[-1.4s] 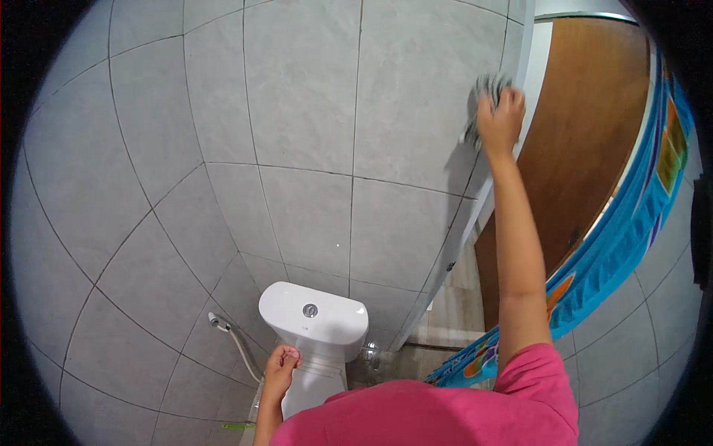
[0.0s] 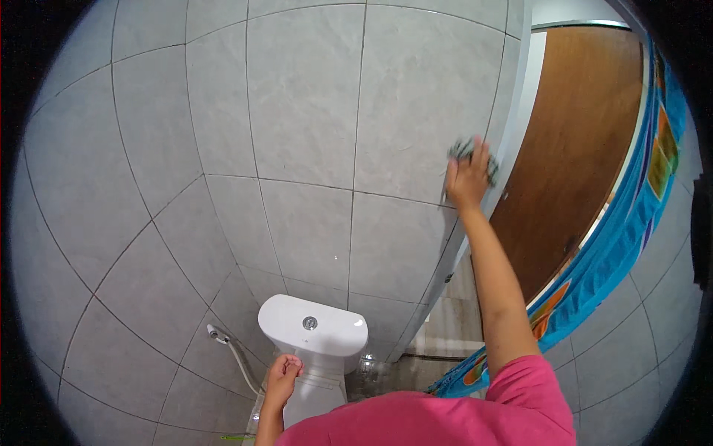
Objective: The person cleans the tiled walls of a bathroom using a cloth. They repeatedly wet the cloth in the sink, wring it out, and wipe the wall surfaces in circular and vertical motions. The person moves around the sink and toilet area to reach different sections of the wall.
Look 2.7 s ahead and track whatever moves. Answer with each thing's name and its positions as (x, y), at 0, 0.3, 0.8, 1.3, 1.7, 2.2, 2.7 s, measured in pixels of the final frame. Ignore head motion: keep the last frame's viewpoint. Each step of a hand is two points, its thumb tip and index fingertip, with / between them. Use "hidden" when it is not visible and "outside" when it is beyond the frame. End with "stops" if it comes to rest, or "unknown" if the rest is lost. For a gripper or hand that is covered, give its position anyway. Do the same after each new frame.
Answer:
green striped cloth: (474, 162) (478, 154) (415, 180) (468, 27) (376, 190) (434, 12) (333, 114)
left hand: (298, 362)/(299, 362) (293, 359)/(294, 359) (318, 340)/(318, 338) (293, 365)/(295, 363) (294, 362)/(294, 361) (276, 370)/(277, 370) (290, 359)/(292, 358)
right hand: (453, 162)/(461, 159) (460, 151)/(469, 147) (399, 182)/(395, 167) (432, 17)/(445, 10) (371, 197)/(351, 185) outside (317, 132)/(310, 119)

